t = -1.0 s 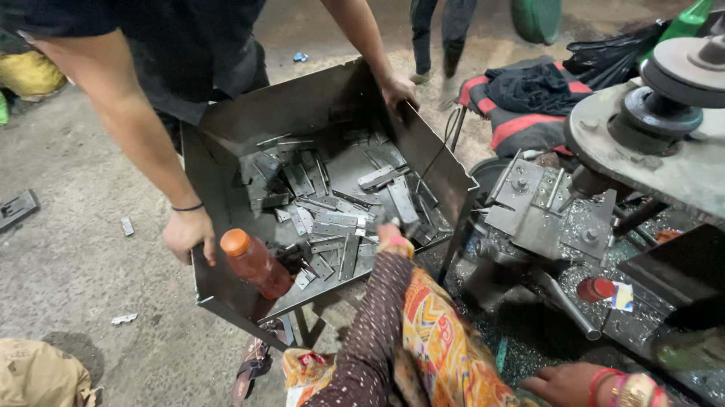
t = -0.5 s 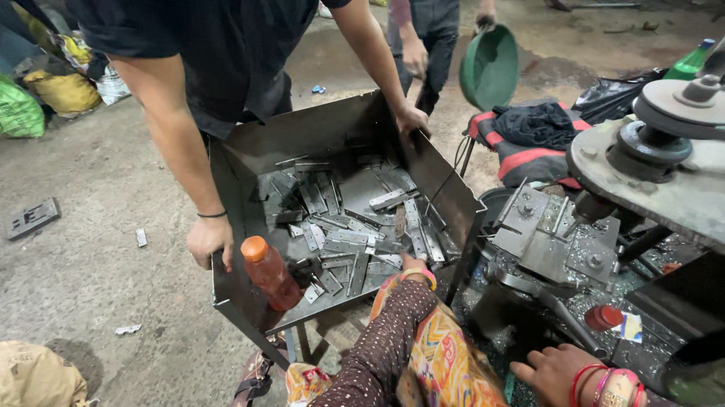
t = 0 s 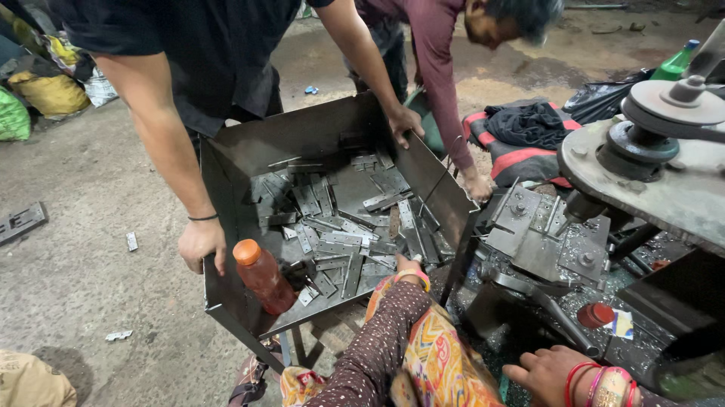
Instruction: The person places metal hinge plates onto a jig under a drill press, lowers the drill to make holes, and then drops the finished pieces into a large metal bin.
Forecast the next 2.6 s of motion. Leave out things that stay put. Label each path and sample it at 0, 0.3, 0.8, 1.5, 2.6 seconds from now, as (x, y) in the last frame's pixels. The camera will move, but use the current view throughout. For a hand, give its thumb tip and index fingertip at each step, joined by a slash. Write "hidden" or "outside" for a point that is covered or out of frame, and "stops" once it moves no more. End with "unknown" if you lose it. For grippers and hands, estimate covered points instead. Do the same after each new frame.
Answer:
right hand: (533, 402)/(510, 370) (537, 404)/(510, 372) outside/(511, 376) outside/(516, 379) outside/(519, 381)

